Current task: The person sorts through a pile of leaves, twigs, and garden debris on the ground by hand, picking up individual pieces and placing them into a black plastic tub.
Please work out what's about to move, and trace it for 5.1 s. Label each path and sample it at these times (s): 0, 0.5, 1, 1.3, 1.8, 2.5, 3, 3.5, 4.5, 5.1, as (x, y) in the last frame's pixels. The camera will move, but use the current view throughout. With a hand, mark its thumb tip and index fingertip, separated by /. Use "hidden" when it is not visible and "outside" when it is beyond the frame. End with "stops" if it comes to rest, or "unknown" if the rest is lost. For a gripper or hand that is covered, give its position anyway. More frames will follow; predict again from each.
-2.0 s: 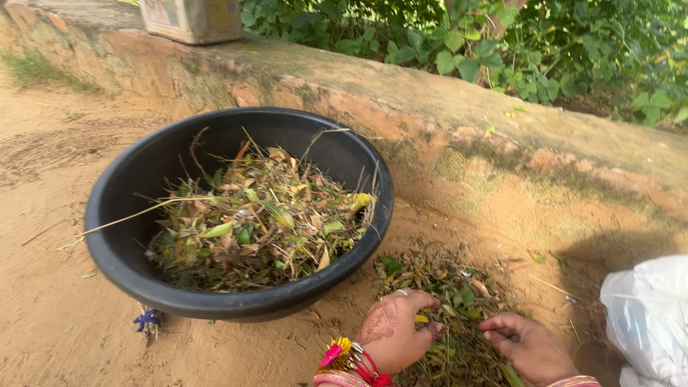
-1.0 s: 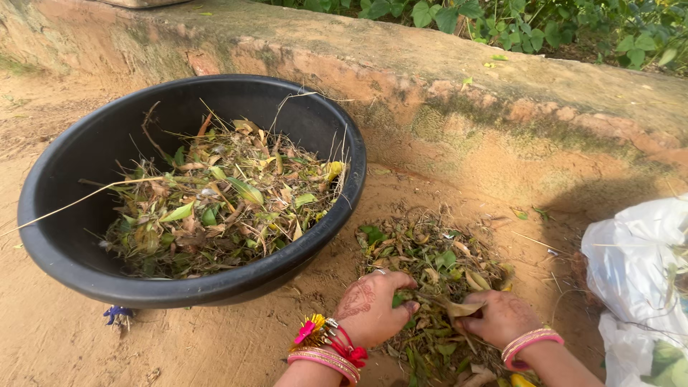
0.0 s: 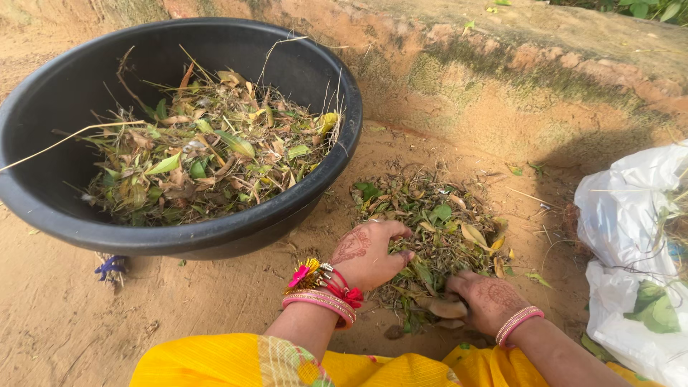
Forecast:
bunch of broad tan and green leaves: (443, 309) (436, 326) (437, 310) (445, 275) (487, 211) (321, 31) hidden hidden hidden hidden
curved yellow leaf: hidden hidden hidden hidden (374, 242) (374, 242) (374, 242) (374, 242) (389, 164) hidden
left hand: (410, 255)/(405, 234) (410, 255)/(405, 235) (413, 254)/(408, 233) (415, 251)/(408, 228) (384, 185)/(380, 167) (193, 126)/(197, 120) (161, 125)/(179, 114) (265, 127)/(270, 120) (253, 132)/(265, 127) (227, 131)/(246, 134)
right hand: (456, 314)/(452, 297) (452, 336)/(420, 302) (445, 319)/(430, 302) (444, 289)/(439, 277) (478, 220)/(487, 235) (303, 43)/(306, 42) (284, 125)/(289, 119) (399, 222)/(396, 214) (422, 172)/(421, 169) (339, 141)/(340, 139)

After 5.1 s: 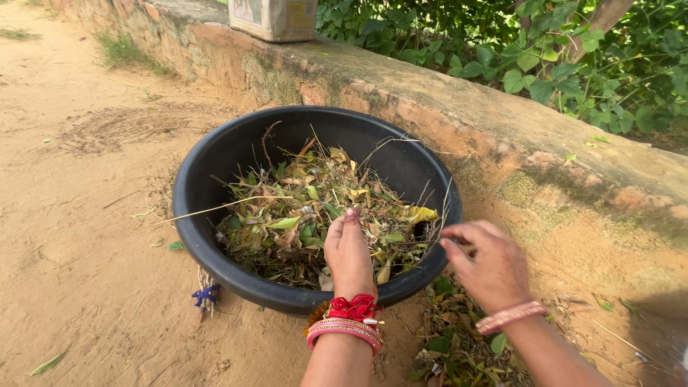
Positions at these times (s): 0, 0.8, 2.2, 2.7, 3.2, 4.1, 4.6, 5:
bunch of long yellow-green leaves: hidden (549, 363) outside outside (595, 356) (400, 199) (360, 240) (333, 269)
left hand: (350, 211)/(361, 216) (397, 223)/(396, 224) (400, 222)/(398, 225) (402, 223)/(400, 225) (395, 222)/(395, 224) (300, 222)/(318, 210) (292, 223)/(315, 211) (374, 218)/(389, 219)
right hand: (444, 243)/(443, 240) (576, 374)/(574, 366) outside outside (592, 370)/(587, 358) (390, 213)/(391, 204) (376, 247)/(374, 230) (498, 299)/(495, 292)

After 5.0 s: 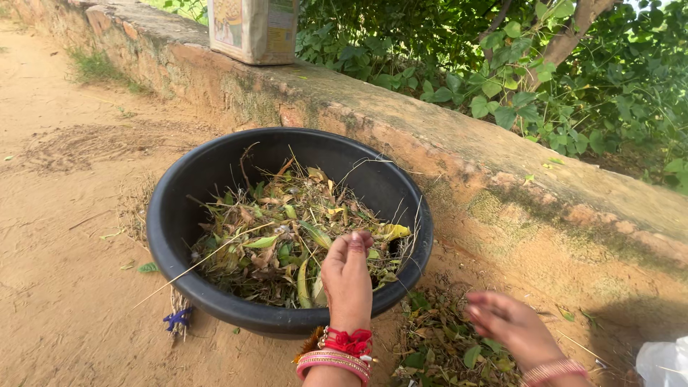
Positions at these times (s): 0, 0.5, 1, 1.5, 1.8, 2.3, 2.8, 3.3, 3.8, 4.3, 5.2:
bunch of yellow and brown leaves: hidden hidden hidden hidden hidden hidden hidden outside outside outside (404, 217)
pile of leaves and twigs: (451, 344) (451, 344) (451, 344) (451, 344) (451, 344) (527, 316) (506, 327) (444, 339) stops
left hand: (355, 233)/(369, 234) (434, 289)/(421, 272) (435, 288)/(426, 265) (443, 289)/(435, 265) (441, 292)/(432, 268) (440, 290)/(432, 271) (438, 294)/(425, 277) (440, 296)/(427, 279) (440, 293)/(426, 279) (439, 294)/(426, 281) (312, 239)/(323, 227)
right hand: (474, 310)/(472, 303) (546, 366)/(539, 354) (523, 339)/(529, 316) (541, 334)/(541, 327) (557, 364)/(567, 358) (516, 334)/(523, 339) (478, 367)/(474, 359) (529, 386)/(518, 372) outside/(507, 380) (537, 380)/(534, 368) (399, 210)/(400, 196)

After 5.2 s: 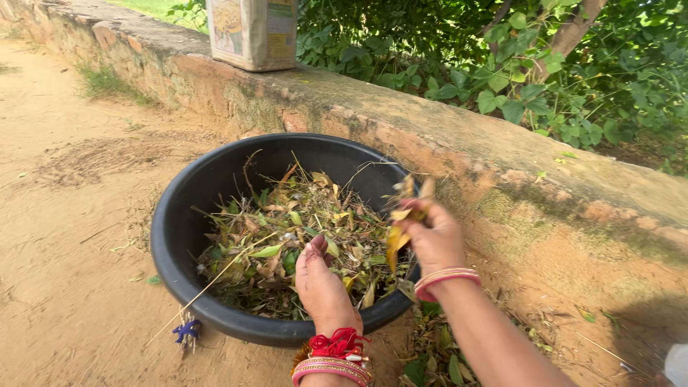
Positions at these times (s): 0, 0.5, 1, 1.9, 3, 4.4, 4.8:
bunch of yellow and brown leaves: (404, 223) (376, 261) (372, 266) stops
small pale green leaf: hidden (400, 288) (400, 288) (444, 191) hidden hidden hidden
pile of leaves and twigs: (441, 349) (441, 349) (441, 349) (441, 349) (441, 349) (492, 372) (488, 369)
left hand: (311, 248)/(322, 236) (315, 242)/(329, 231) (331, 240)/(347, 232) (346, 240)/(361, 236) (475, 311)/(471, 299) outside/(410, 366) outside/(412, 377)
right hand: (397, 216)/(398, 203) (366, 254)/(359, 240) (409, 248)/(395, 237) (442, 206)/(441, 202) (508, 372)/(500, 358) outside/(488, 356) outside/(488, 356)

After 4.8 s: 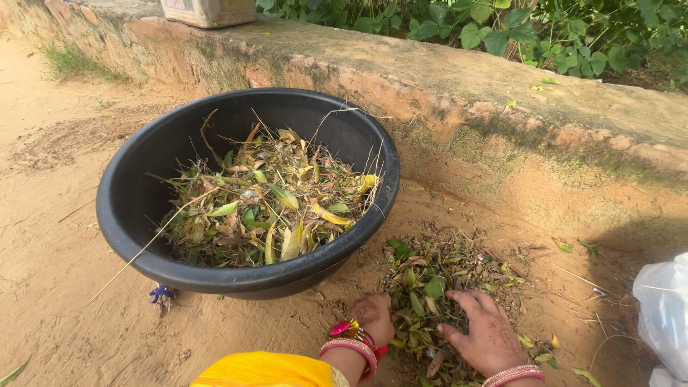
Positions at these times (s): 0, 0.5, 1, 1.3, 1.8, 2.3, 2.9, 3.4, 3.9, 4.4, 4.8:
small bunch of brown and green leaves: hidden (430, 254) (331, 162) (287, 165) (297, 192) (308, 217) stops
handful of dry leaves and twigs: hidden hidden hidden hidden hidden hidden (431, 344) (475, 308) (487, 327) (513, 304) (482, 235)
pile of leaves and twigs: (443, 301) (442, 300) (425, 296) stops
left hand: (384, 328)/(382, 317) (418, 268)/(410, 265) (317, 176)/(309, 176) (275, 184)/(267, 178) (308, 208)/(302, 207) (352, 254)/(342, 234) (362, 254)/(349, 232) (362, 255)/(349, 228) (363, 255)/(350, 227) (362, 255)/(347, 225) (364, 255)/(349, 231)
right hand: (441, 329)/(451, 291) (450, 317)/(458, 284) (453, 314)/(461, 285) (452, 313)/(461, 284) (452, 313)/(461, 285) (472, 321)/(473, 291) (435, 378)/(420, 347) (478, 301)/(475, 300) (476, 323)/(491, 298) (513, 303)/(521, 293) (474, 233)/(480, 225)

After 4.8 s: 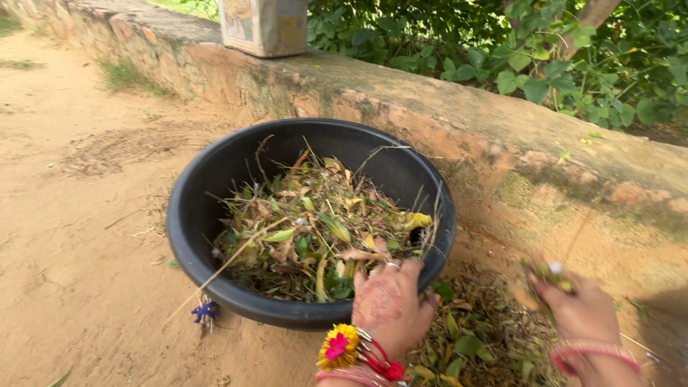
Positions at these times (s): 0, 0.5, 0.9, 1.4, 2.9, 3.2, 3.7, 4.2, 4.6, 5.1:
handful of dry leaves and twigs: (543, 284) (342, 245) hidden hidden hidden hidden hidden hidden hidden hidden
pile of leaves and twigs: (478, 333) (478, 333) (478, 333) (478, 333) (478, 333) (491, 340) (503, 339) (502, 349) (490, 345) (492, 360)
left hand: (434, 297)/(416, 269) (437, 298)/(415, 266) (434, 300)/(414, 268) (420, 294)/(412, 272) (431, 282)/(409, 267) (429, 280)/(408, 264) (428, 290)/(412, 271) (424, 293)/(413, 266) (396, 311)/(394, 284) (382, 316)/(385, 283)
right hand: (535, 281)/(539, 273) (343, 224)/(341, 205) (433, 238)/(429, 226) (489, 306)/(482, 299) (390, 288)/(379, 278) (395, 295)/(384, 276) (421, 380)/(409, 352) outside outside/(493, 380) outside/(511, 379)

